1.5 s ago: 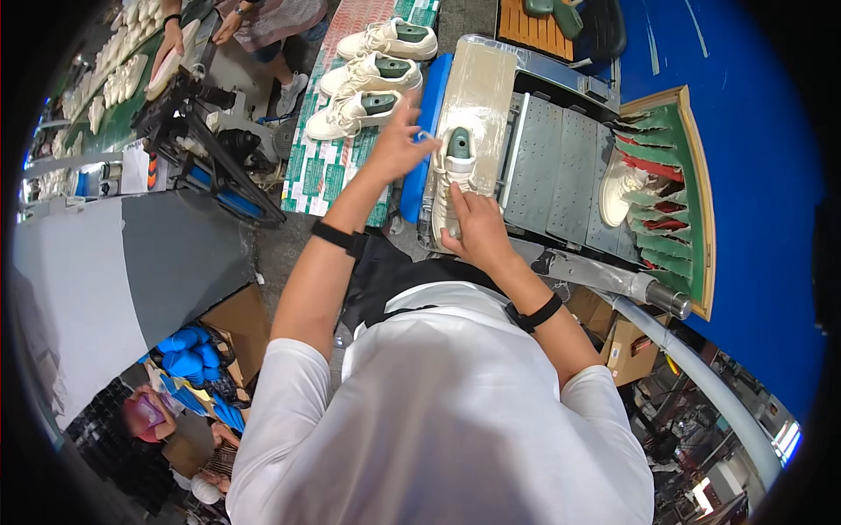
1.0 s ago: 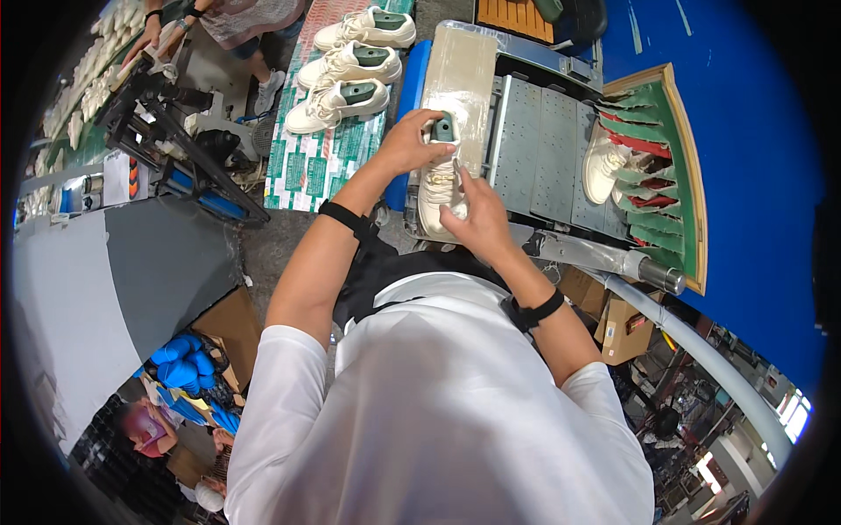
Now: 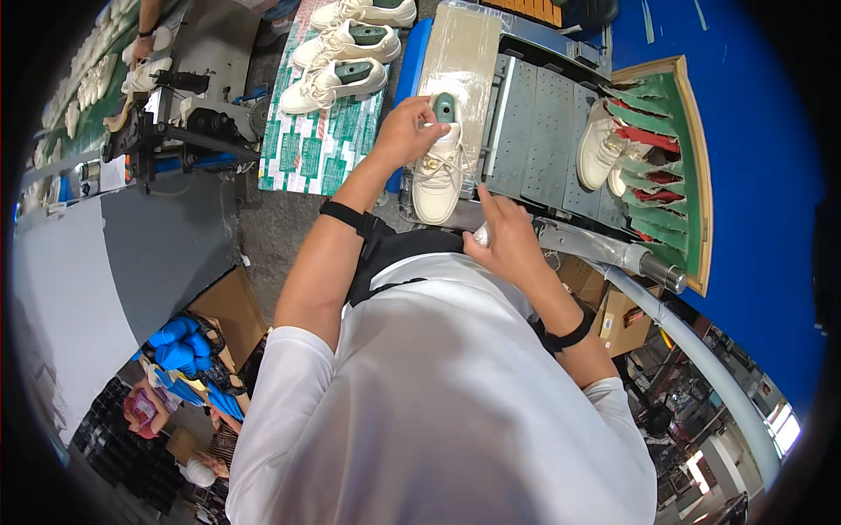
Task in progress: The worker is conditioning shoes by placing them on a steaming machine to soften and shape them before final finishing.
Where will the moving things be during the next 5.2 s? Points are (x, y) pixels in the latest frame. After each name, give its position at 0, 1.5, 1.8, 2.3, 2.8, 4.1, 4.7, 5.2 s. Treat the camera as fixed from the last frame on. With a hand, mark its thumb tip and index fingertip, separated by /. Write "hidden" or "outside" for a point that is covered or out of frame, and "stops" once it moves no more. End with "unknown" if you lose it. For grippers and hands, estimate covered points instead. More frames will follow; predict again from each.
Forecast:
cream sneaker with green last: (439, 161) (434, 163) (446, 159) (337, 135) (324, 123) stops
cream sneaker with green last: (598, 148) (598, 148) (598, 148) (598, 148) (598, 148) (476, 154) (453, 138) (471, 139)
small white-handled hand tool: (482, 231) (470, 196) (487, 187) (485, 205) (474, 240) (483, 205) (451, 194) (449, 223)
left hand: (446, 127)/(428, 125) (433, 133)/(421, 128) (460, 168)/(415, 126) (336, 151)/(340, 116) (539, 143)/(527, 105) (442, 147)/(428, 155) (411, 113)/(393, 97) (467, 140)/(466, 101)
right hand: (469, 236)/(485, 188) (458, 210)/(460, 169) (480, 186)/(486, 174) (473, 209)/(483, 191) (461, 246)/(480, 223) (466, 212)/(480, 171) (446, 201)/(455, 152) (436, 228)/(438, 183)

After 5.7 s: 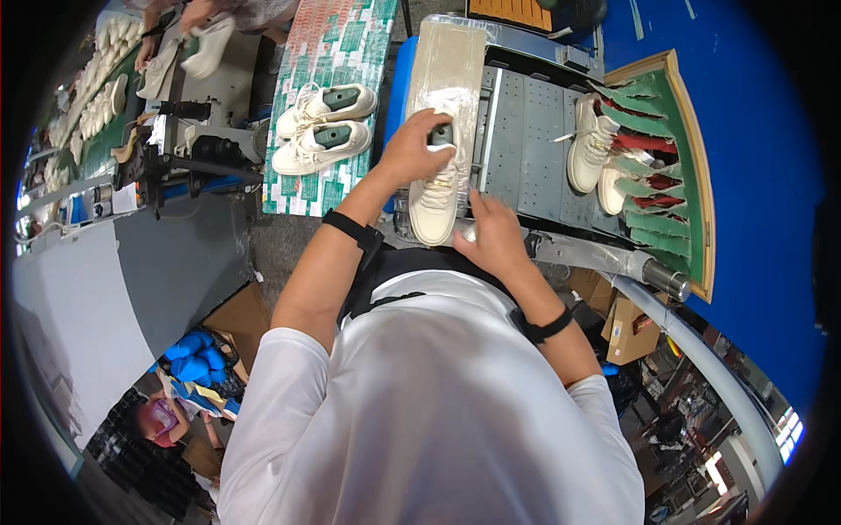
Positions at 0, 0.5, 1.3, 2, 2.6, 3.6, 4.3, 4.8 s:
cream sneaker with green last: (436, 184) (437, 185) (441, 183) (434, 183) (402, 140) (343, 32) stops
cream sneaker with green last: (589, 146) (589, 146) (589, 146) (589, 146) (589, 146) (589, 146) (525, 145) (439, 172)
small white-handled hand tool: (469, 230) (459, 216) (466, 247) (457, 216) (472, 220) (445, 260) (496, 269) (473, 223)
left hand: (450, 152)/(447, 117) (456, 152)/(447, 116) (454, 153)/(435, 133) (445, 152)/(424, 147) (404, 135)/(402, 126) (518, 141)/(505, 102) (509, 157)/(503, 141) (418, 180)/(410, 174)
right hand: (464, 238)/(481, 193) (451, 222)/(466, 175) (458, 251)/(469, 204) (446, 231)/(445, 193) (464, 224)/(471, 209) (432, 265)/(453, 241) (482, 272)/(502, 249) (459, 233)/(472, 199)

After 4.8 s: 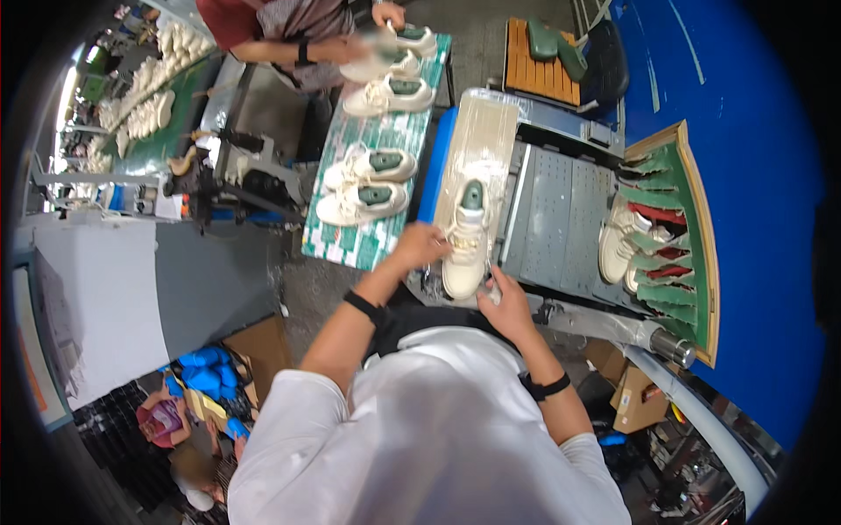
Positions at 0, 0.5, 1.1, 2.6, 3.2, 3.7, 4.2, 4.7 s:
cream sneaker with green last: (467, 240) (466, 238) (467, 230) (470, 232) (470, 233) (445, 230) (399, 151) (378, 124)
small white-handled hand tool: (493, 289) (461, 274) (451, 272) (455, 275) (453, 275) (495, 272) (495, 311) (483, 329)
left hand: (448, 245)/(440, 238) (470, 221)/(471, 179) (470, 221)/(475, 185) (482, 219)/(479, 185) (483, 223)/(481, 184) (413, 204)/(414, 192) (402, 165)/(410, 131) (446, 129)/(445, 93)
right hand: (479, 297)/(494, 267) (455, 279)/(466, 235) (444, 277)/(460, 235) (448, 278)/(461, 240) (443, 281)/(458, 242) (482, 280)/(495, 254) (481, 315)/(499, 290) (474, 330)/(495, 313)

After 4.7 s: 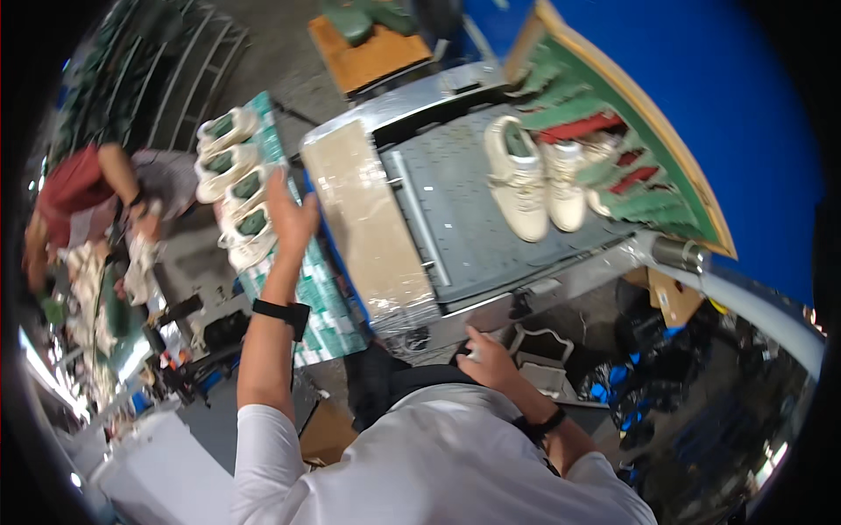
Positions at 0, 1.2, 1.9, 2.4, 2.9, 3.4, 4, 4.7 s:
cream sneaker with green last: (518, 179) (384, 298) (377, 309) (382, 311) (385, 309) (383, 310) (385, 307) (376, 300)
small white-handled hand tool: (472, 352) (437, 320) (399, 336) (419, 326) (429, 326) (427, 327) (432, 330) (399, 337)
left hand: (310, 196)/(281, 167) (386, 303)/(366, 299) (378, 274)/(357, 241) (383, 273)/(356, 240) stops
right hand: (462, 360)/(475, 328) (426, 335)/(424, 296) (393, 346)/(377, 303) (416, 331)/(401, 288) (422, 337)/(412, 290) (421, 338)/(410, 289) (427, 340)/(414, 294) (398, 346)/(384, 304)

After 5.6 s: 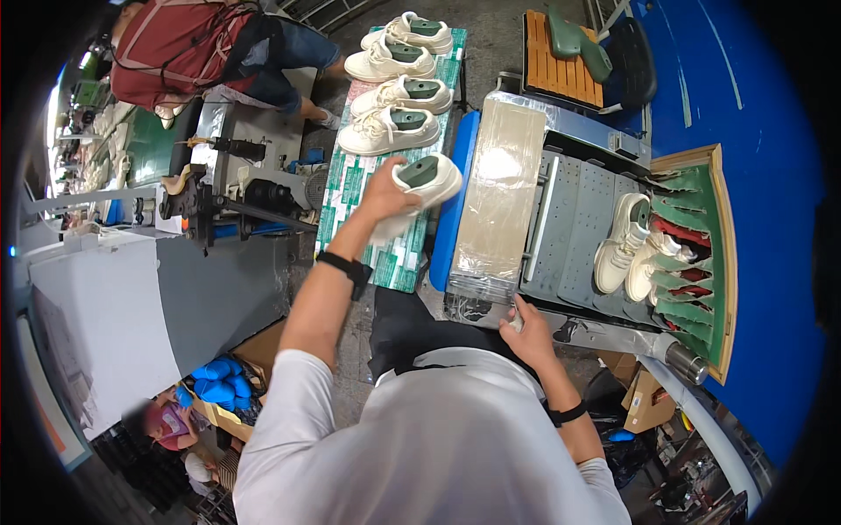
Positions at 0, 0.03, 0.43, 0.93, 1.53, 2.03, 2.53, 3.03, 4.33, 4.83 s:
cream sneaker with green last: (415, 194) (410, 185) (384, 170) (384, 170) (384, 170) (384, 170) (384, 170) (384, 170) hidden hidden
cream sneaker with green last: (620, 244) (620, 244) (620, 244) (618, 239) (489, 256) (491, 265) (485, 263) (491, 262) stops
small white-handled hand tool: (515, 319) (516, 320) (504, 342) (521, 388) (519, 308) (490, 295) (482, 292) (440, 314) (503, 321) (478, 298)
left hand: (417, 197)/(407, 165) (410, 193)/(404, 159) (503, 189)/(502, 162) (621, 244)/(607, 215) (492, 268)/(478, 233) (454, 192)/(459, 179) (505, 236)/(510, 201) (505, 235)/(508, 202) (503, 234)/(505, 196) (509, 239)/(509, 202)
right hand: (501, 325)/(516, 296) (502, 327)/(517, 298) (494, 342)/(513, 319) (509, 385)/(526, 370) (505, 313)/(522, 277) (484, 301)/(493, 257) (475, 294)/(492, 252) (434, 326)/(436, 285) (495, 324)/(513, 281) (475, 303)/(488, 261)

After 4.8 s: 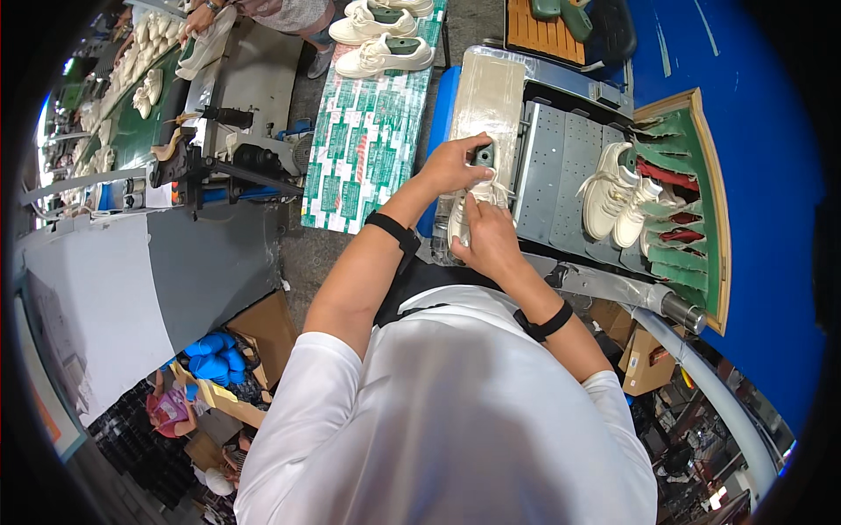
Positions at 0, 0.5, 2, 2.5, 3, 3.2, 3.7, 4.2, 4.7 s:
cream sneaker with green last: (476, 197) (469, 199) (373, 85) stops
cream sneaker with green last: (607, 192) (607, 192) (604, 182) (582, 190) (585, 186) (568, 180) (476, 190) stops
small white-handled hand tool: (463, 234) (510, 226) (509, 329) (522, 315) (523, 320) (533, 308) (499, 234) (505, 240) (475, 226)
left hand: (491, 176)/(490, 141) (472, 168)/(469, 136) (613, 207)/(591, 162) (584, 202)/(560, 162) (591, 199)/(577, 166) (565, 179)/(565, 177) (471, 202)/(452, 181) (460, 162)/(462, 169) (484, 167)/(480, 134)
right hand: (459, 239)/(471, 197) (501, 228)/(506, 206) (498, 325)/(516, 311) (510, 318)/(529, 301) (512, 325)/(531, 306) (519, 308)/(540, 287) (485, 236)/(502, 206) (490, 244)/(504, 208) (465, 229)/(475, 184)

